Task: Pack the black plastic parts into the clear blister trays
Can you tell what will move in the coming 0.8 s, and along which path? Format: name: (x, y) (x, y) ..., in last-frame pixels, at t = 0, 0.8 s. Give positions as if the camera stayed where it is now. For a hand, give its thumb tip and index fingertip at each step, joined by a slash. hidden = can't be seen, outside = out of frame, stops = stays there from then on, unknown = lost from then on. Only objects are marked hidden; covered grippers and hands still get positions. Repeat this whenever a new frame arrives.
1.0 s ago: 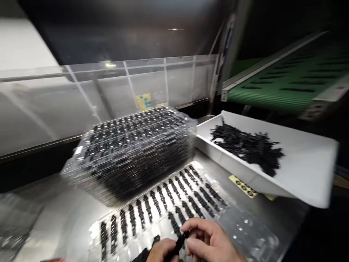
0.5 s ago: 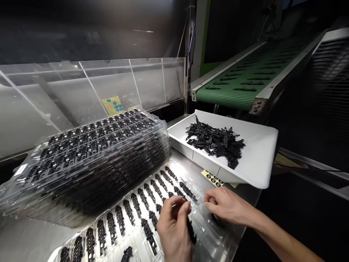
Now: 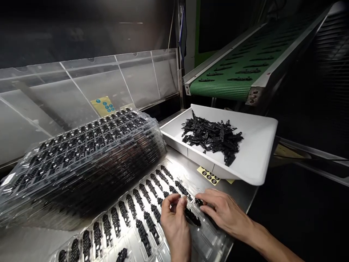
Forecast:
black plastic part: (190, 215) (201, 222)
right hand: (203, 206)/(194, 199) (196, 214)/(187, 214)

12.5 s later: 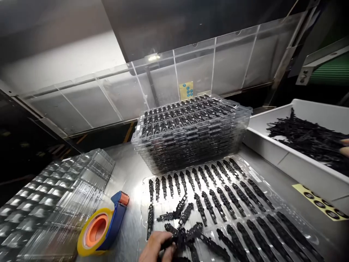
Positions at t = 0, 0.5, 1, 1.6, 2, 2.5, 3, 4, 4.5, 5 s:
black plastic part: (169, 216) (175, 215) (156, 219) (161, 218) stops
black plastic part: (181, 206) (188, 203) (178, 209) (173, 215) hidden hidden hidden hidden hidden hidden
black plastic part: hidden hidden hidden (159, 234) (169, 210) (165, 210) (172, 213) (173, 204) (172, 206) (175, 210)
black plastic part: hidden hidden hidden (170, 229) (176, 234) (176, 220) (180, 222) (181, 219) (181, 217) (183, 215)

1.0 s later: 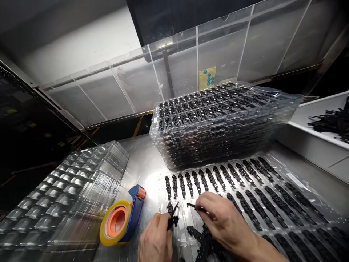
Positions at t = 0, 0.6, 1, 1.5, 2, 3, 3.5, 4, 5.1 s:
black plastic part: (173, 215) (181, 216) stops
black plastic part: (196, 207) (190, 212) hidden hidden hidden hidden hidden hidden (190, 217)
black plastic part: hidden (181, 233) (190, 209) (186, 209) (195, 213) (194, 204) (193, 205) (196, 209) hidden
black plastic part: hidden (197, 231) (201, 235) (200, 222) (205, 225) (205, 222) (204, 219) (206, 217) (203, 212)
left hand: (164, 228)/(173, 223) (173, 237)/(183, 226) (186, 213)/(192, 202) (184, 212)/(190, 210) (188, 220)/(196, 214) (189, 208)/(196, 203) (189, 208)/(193, 203) (187, 213)/(194, 201) unknown
right hand: (203, 205)/(198, 213) (204, 229)/(193, 222) (203, 240)/(200, 236) (205, 215)/(206, 225) (216, 215)/(214, 224) (207, 216)/(202, 219) (205, 216)/(200, 210) (213, 217)/(209, 218) (202, 220)/(199, 217)

